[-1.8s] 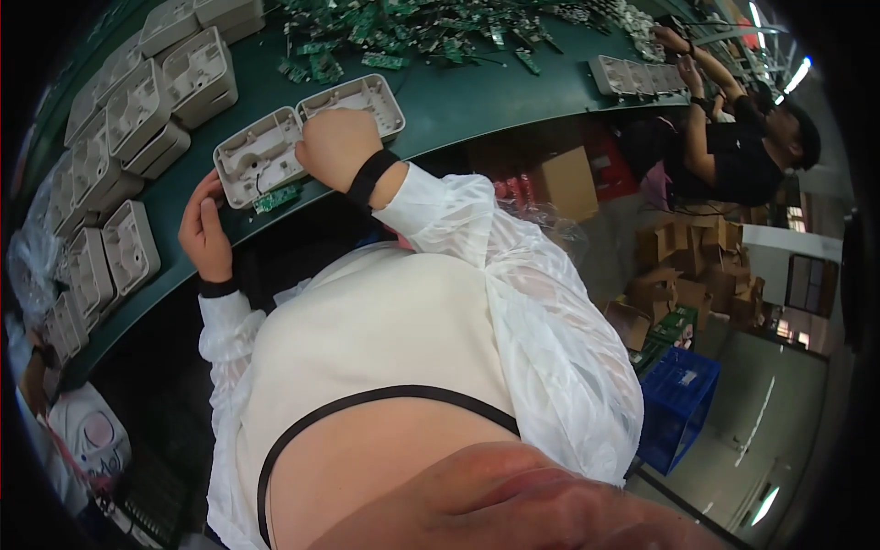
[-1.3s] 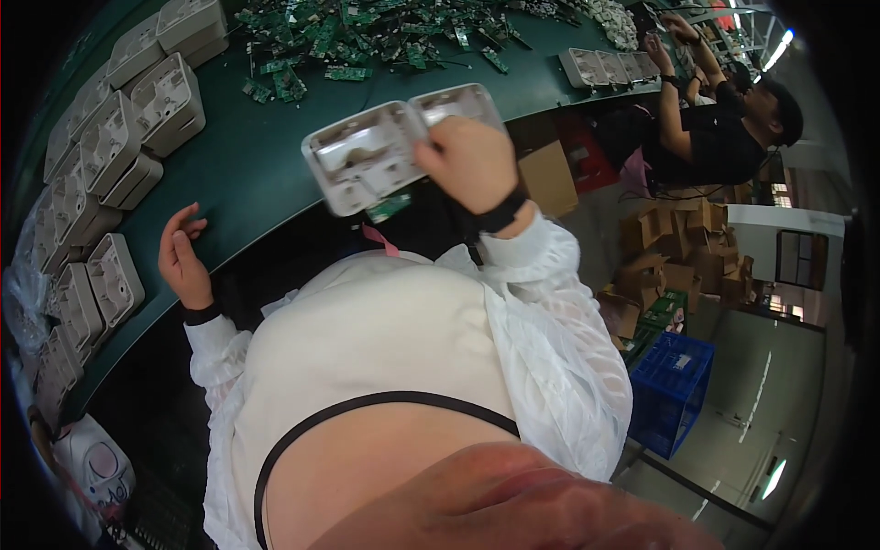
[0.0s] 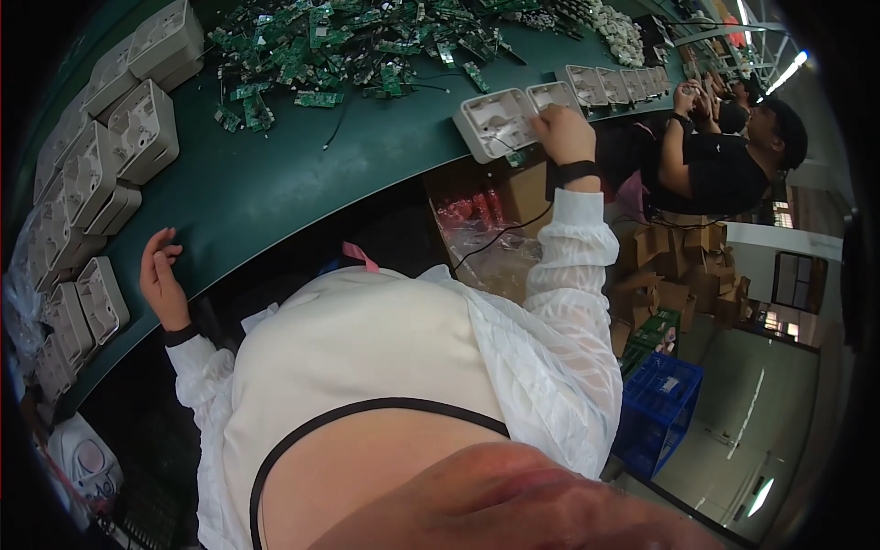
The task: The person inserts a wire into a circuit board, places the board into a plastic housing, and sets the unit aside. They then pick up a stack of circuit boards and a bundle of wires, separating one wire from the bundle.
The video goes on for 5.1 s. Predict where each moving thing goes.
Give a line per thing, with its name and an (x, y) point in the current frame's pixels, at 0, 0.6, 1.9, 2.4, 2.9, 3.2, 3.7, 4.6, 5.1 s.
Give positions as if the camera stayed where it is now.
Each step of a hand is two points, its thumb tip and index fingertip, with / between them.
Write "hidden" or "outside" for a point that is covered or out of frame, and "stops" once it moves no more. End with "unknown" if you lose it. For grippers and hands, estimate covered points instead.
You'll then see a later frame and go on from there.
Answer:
white plastic housing: (498, 124) (479, 100) (488, 113) stops
white plastic housing: (554, 104) (535, 85) hidden hidden (538, 103) stops
white plastic housing: (102, 298) (102, 298) (102, 298) (84, 320) (233, 220) (267, 194) (269, 194) (264, 200) (259, 193)
small green circuit board with wire: (520, 157) (495, 131) hidden hidden hidden hidden hidden hidden hidden
small green circuit board with wire: hidden hidden hidden hidden (386, 230) (358, 266) (287, 257) (287, 268) (304, 225)
left hand: (158, 250)/(163, 229) (149, 246)/(155, 225) (123, 292)/(106, 284) (111, 337)/(101, 341) (237, 282)/(229, 272) (261, 256)/(254, 241) (263, 253)/(205, 188) (267, 255)/(210, 191) (259, 249)/(205, 186)
right hand: (530, 118)/(541, 122) (514, 95)/(526, 102) (569, 15)/(560, 12) (526, 67)/(522, 53) (381, 178)/(383, 165) (348, 212)/(347, 202) (277, 217)/(273, 206) (276, 240)/(269, 223) (300, 237)/(293, 212)

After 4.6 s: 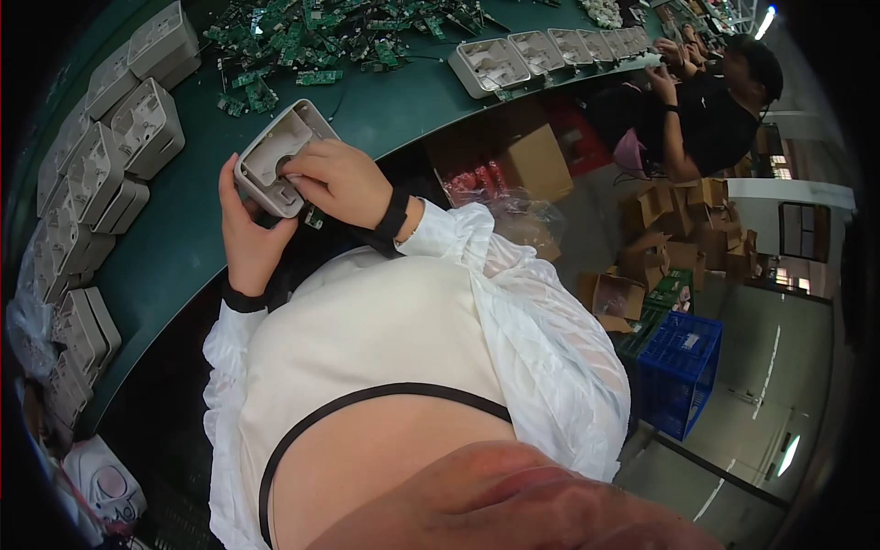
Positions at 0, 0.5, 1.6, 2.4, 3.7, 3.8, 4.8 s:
white plastic housing: (287, 158) (283, 153) (273, 160) (411, 112) (432, 82) stops
white plastic housing: (93, 168) (93, 168) (93, 168) (93, 168) (91, 181) (90, 184) (223, 201)
small green circuit board with wire: (314, 216) (326, 175) (297, 203) (422, 152) (445, 116) stops
left hand: (293, 206)/(236, 154) (286, 202)/(231, 152) (280, 210)/(224, 160) (259, 212)/(228, 164) (110, 170)/(98, 180) (108, 176)/(98, 186) (250, 248)/(233, 231)
right hand: (301, 191)/(293, 177) (324, 185)/(316, 163) (299, 192)/(298, 177) (427, 141)/(424, 137) (337, 113)/(331, 101) (336, 112)/(329, 101) (337, 131)/(330, 131)

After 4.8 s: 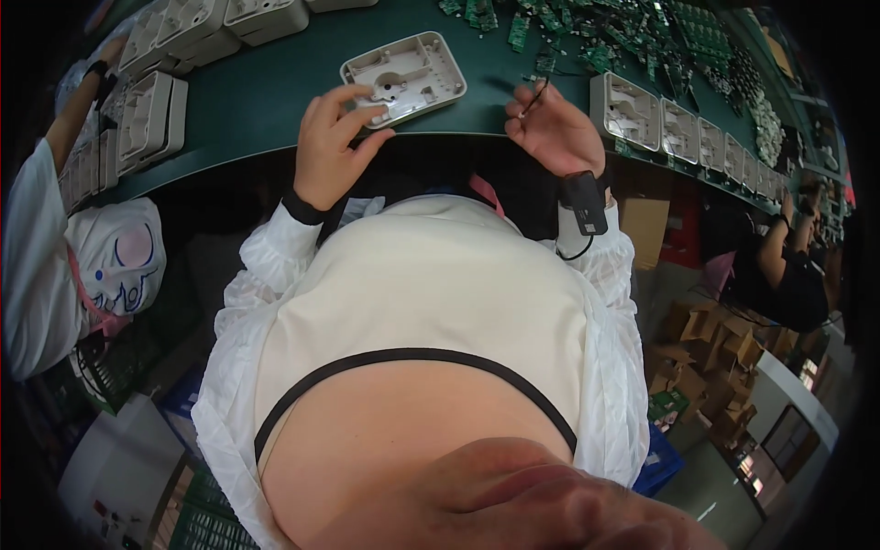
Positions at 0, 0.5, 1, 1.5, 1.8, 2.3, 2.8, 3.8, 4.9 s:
white plastic housing: (403, 78) (410, 78) (421, 84) (424, 85) (422, 82) (422, 87) (425, 88) (500, 93) (545, 95)
white plastic housing: (144, 117) (144, 117) (144, 117) (144, 117) (144, 117) (144, 117) (144, 117) (144, 117) (344, 83)
small green circuit board with wire: (545, 63) (563, 75) (511, 79) (485, 73) (472, 64) (450, 131) (436, 141) (505, 147) (549, 134)
left hand: (386, 136)/(380, 111) (400, 131)/(358, 51) (420, 143)/(389, 51) (418, 141)/(391, 51) (409, 138)/(382, 48) (412, 141)/(380, 53) (412, 145)/(381, 56) (169, 113)/(136, 117) (318, 134)/(309, 121)
right hand: (539, 93)/(532, 89) (498, 81)/(498, 70) (434, 102)/(436, 90) (449, 111)/(446, 97) (475, 102)/(484, 81) (461, 134)/(450, 123) (449, 154)/(446, 139) (506, 140)/(506, 130) (648, 93)/(645, 76)

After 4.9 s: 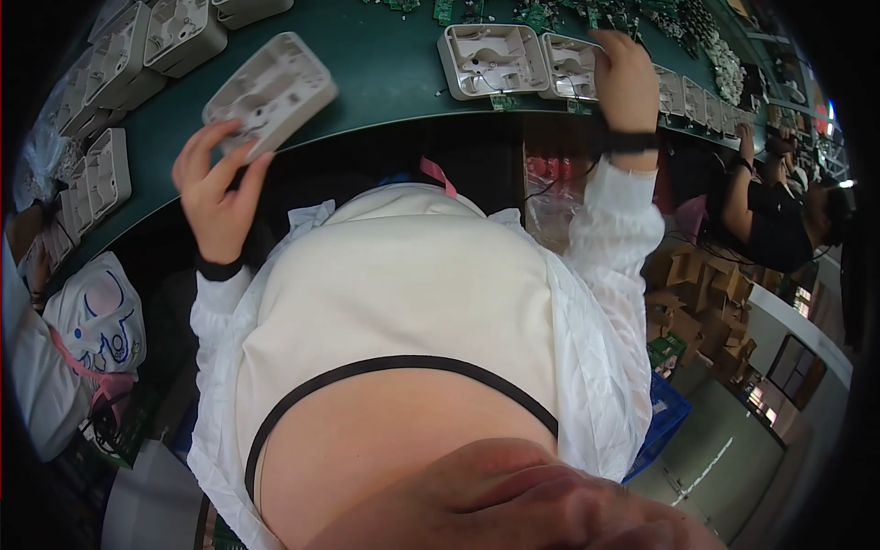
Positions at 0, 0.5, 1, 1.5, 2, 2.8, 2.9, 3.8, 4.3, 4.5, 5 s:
white plastic housing: (271, 98) (318, 81) (319, 90) (318, 104) (315, 119) (331, 109) (329, 104) (305, 107) (309, 111) (316, 109) (337, 101)
small green circuit board with wire: hidden hidden hidden (473, 74) (432, 87) (430, 108) (434, 100) (398, 106) (338, 154) (343, 159) (354, 146)
left hand: (259, 154)/(247, 143) (314, 125)/(307, 117) (318, 128)/(299, 88) (331, 135)/(280, 70) (348, 154)/(283, 88) (346, 149)/(305, 75) (339, 147)/(296, 77) (325, 157)/(257, 82) (333, 164)/(258, 96) (338, 158)/(270, 80) (344, 151)/(286, 77)
right hand: (596, 48)/(590, 31) outside outside (370, 86)/(368, 77) (351, 111)/(350, 99) (362, 119)/(359, 107) (369, 114)/(366, 101) (393, 104)/(388, 89) (361, 153)/(340, 137) (363, 159)/(348, 141) (368, 139)/(365, 120)

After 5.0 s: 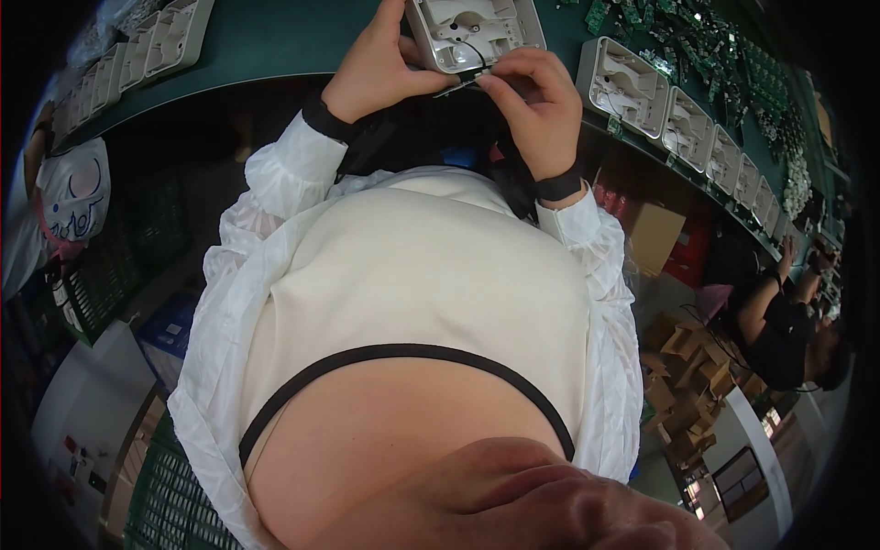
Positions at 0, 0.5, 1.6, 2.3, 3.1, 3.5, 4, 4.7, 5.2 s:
white plastic housing: (474, 27) (483, 24) (536, 35) (526, 38) stops
small green circuit board with wire: (461, 85) hidden (519, 73) stops
stack of green circuit board panels: (763, 74) (763, 74) (763, 74) (763, 74) (799, 90) (790, 90) (777, 67) (774, 51) hidden
left hand: (454, 84)/outside (443, 79)/outside (467, 56)/(474, 1) (410, 1)/outside outside outside outside (757, 32)/(751, 26) unknown
right hand: (486, 84)/(494, 62) (486, 75)/(489, 60) (705, 202)/(711, 187) (771, 91)/(773, 111) (794, 108)/(789, 120) (786, 112)/(777, 100) (781, 94)/(784, 85) (777, 88)/(779, 74) (736, 69)/(736, 61)

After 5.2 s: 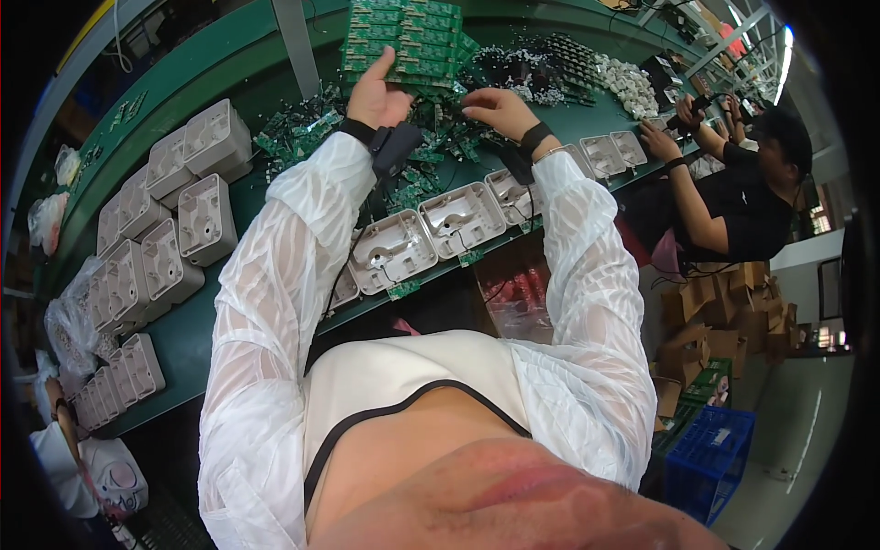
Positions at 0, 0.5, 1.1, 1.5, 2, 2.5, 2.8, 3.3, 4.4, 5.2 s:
stack of green circuit board panels: (404, 41) (321, 114) (171, 329) (168, 337) (167, 345) (168, 357) (167, 362) (166, 368) (206, 378) (209, 372)
bundle of black wires: (512, 69) (512, 69) (512, 69) (512, 69) (512, 69) (512, 69) (498, 63) (495, 62) (498, 5) (499, 65)
left hand: (390, 46)/(405, 43) (264, 115)/(291, 105) (151, 346)/(159, 315) (154, 347)/(158, 322) (155, 357)/(158, 335) (156, 369)/(158, 345) (157, 375)/(159, 356) (159, 386)/(160, 364) (189, 392)/(197, 372) (191, 382)/(201, 362)
right hand: (468, 106)/(466, 96) (538, 73)/(537, 76) (456, 113)/(467, 100) (472, 96)/(467, 86) (469, 93)/(483, 81) (475, 87)/(487, 83) (485, 76)/(494, 77) (488, 72)/(492, 69) (500, 24)/(499, 9) (489, 85)/(503, 84)

